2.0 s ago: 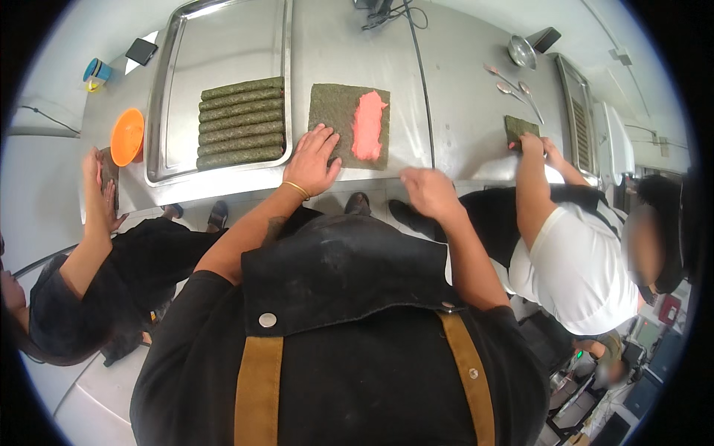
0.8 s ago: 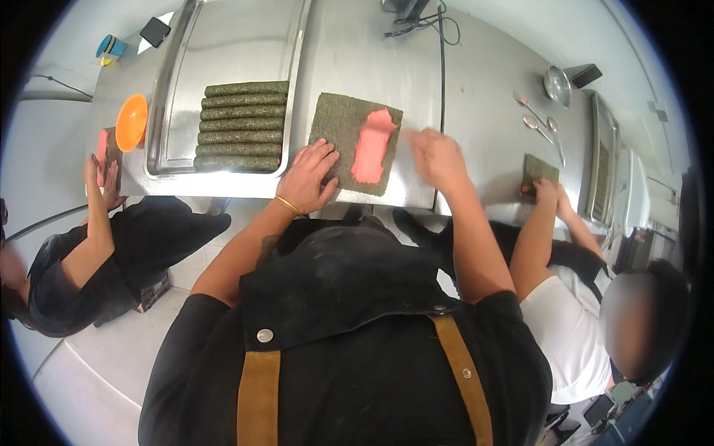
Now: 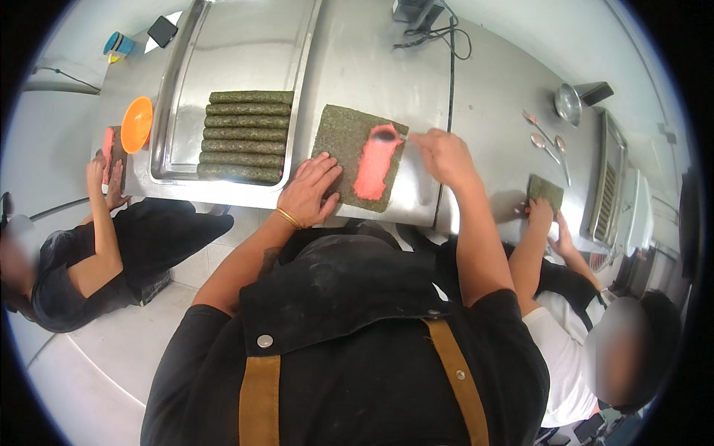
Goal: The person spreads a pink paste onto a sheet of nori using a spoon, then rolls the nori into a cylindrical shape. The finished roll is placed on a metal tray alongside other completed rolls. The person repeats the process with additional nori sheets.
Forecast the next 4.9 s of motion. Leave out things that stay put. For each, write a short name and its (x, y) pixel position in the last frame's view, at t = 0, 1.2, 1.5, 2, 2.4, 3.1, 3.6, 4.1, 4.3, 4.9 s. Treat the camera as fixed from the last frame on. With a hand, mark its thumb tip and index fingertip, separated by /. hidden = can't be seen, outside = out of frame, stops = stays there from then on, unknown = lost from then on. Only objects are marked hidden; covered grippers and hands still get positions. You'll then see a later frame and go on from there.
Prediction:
metal spoon: (403, 137) (428, 129) (400, 148) (405, 159) (392, 180) (398, 168) (402, 160) (407, 191) (402, 186) (394, 207)
right hand: (426, 142)/(415, 133) (441, 138)/(437, 133) (418, 152)/(414, 148) (420, 174)/(414, 160) (410, 204)/(406, 189) (422, 214)/(416, 206) (418, 184)/(412, 169) (423, 212)/(418, 194) (414, 205)/(406, 189) (410, 215)/(405, 208)

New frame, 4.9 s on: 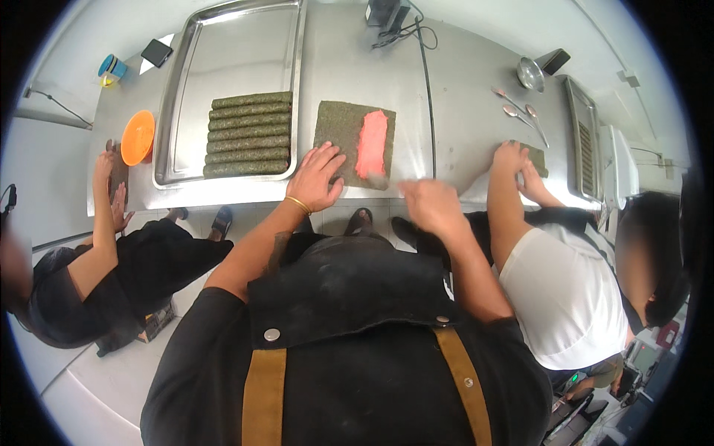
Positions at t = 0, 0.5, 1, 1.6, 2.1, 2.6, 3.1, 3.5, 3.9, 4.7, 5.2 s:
metal spoon: (394, 185) (391, 167) (390, 177) (394, 128) (391, 105) (393, 126) (398, 101) (400, 112) (395, 188) (399, 167) (396, 208)
right hand: (410, 188)/(404, 184) (408, 175)/(401, 169) (402, 195)/(396, 189) (410, 140)/(402, 134) (407, 115)/(398, 113) (411, 122)/(401, 120) (415, 112)/(405, 106) (416, 116)/(414, 116) (406, 184)/(403, 185) (413, 182)/(406, 169) (412, 226)/(406, 211)

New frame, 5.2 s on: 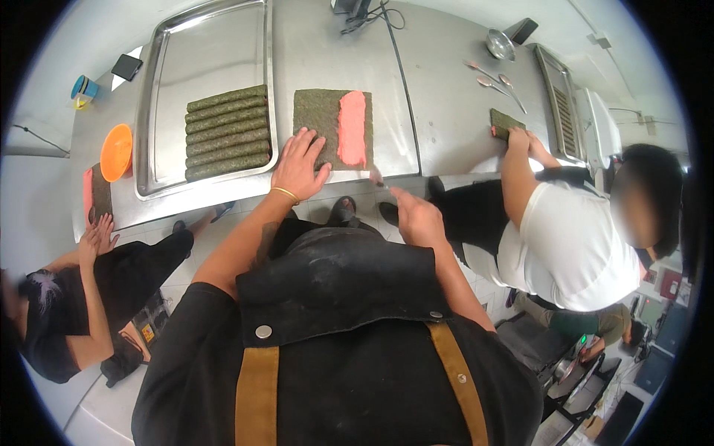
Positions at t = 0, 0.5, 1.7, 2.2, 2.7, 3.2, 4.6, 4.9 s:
metal spoon: (384, 187) (370, 169) (377, 121) (375, 98) (368, 126) (386, 129) (353, 81) (350, 70)
right hand: (402, 203)/(394, 189) (371, 200)/(371, 179) (395, 132)/(389, 125) (388, 102)/(386, 103) (384, 121)/(380, 122) (402, 133)/(395, 129) (368, 66)/(362, 73) (369, 60)/(361, 67)

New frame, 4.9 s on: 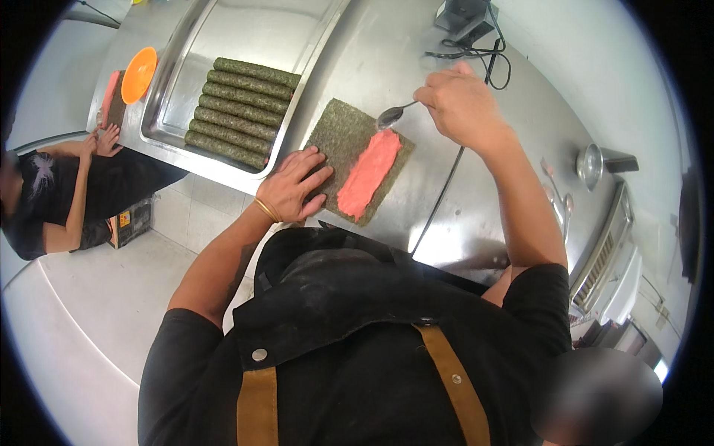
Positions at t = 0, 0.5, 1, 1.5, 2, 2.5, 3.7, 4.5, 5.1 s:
metal spoon: (407, 106) (422, 127) (393, 167) (396, 176) (377, 217) (398, 171) (363, 227) (378, 206) (405, 154)
right hand: (435, 108)/(423, 109) (444, 135)/(445, 135) (413, 173)/(407, 167) (413, 189)/(407, 182) (398, 214)/(394, 211) (413, 188)/(413, 185) (383, 234)/(381, 229) (393, 222)/(390, 214) (422, 174)/(420, 165)

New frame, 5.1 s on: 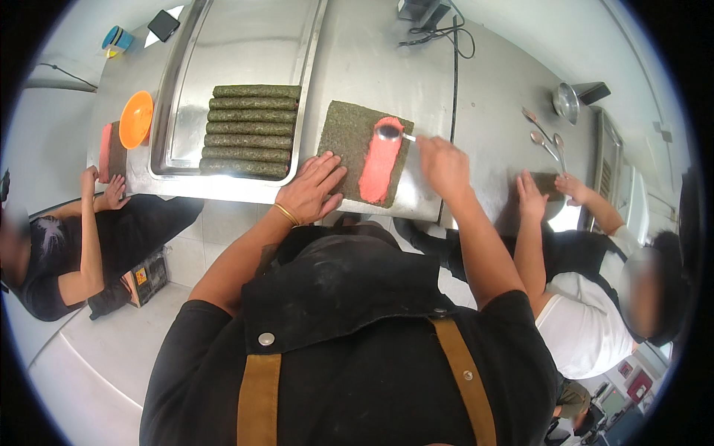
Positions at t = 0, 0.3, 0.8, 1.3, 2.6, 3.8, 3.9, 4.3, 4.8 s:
metal spoon: (406, 136) (406, 139) (416, 115) (419, 118) (426, 115) (405, 121) (405, 126) (394, 156) (410, 100)
right hand: (426, 149)/(422, 142) (430, 146)/(425, 139) (436, 127)/(429, 117) (441, 129)/(435, 121) (436, 137)/(433, 127) (430, 121)/(414, 119) (431, 125)/(415, 124) (426, 151)/(408, 149) (440, 104)/(424, 101)

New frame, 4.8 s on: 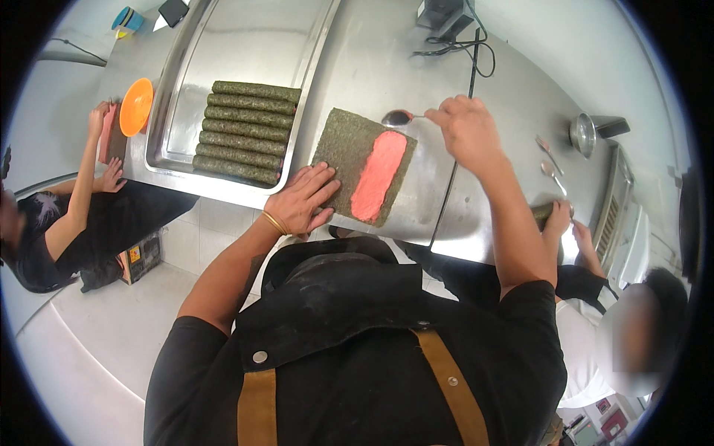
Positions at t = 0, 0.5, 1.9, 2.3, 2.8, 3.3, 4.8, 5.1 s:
metal spoon: (417, 116) (398, 109) (417, 105) (397, 204) (420, 139) (405, 151) (390, 203) (396, 195)
right hand: (448, 124)/(432, 118) (418, 92)/(410, 97) (439, 108)/(434, 104) (416, 198)/(416, 197) (440, 150)/(438, 146) (422, 159)/(422, 159) (410, 204)/(408, 203) (413, 209)/(410, 207)

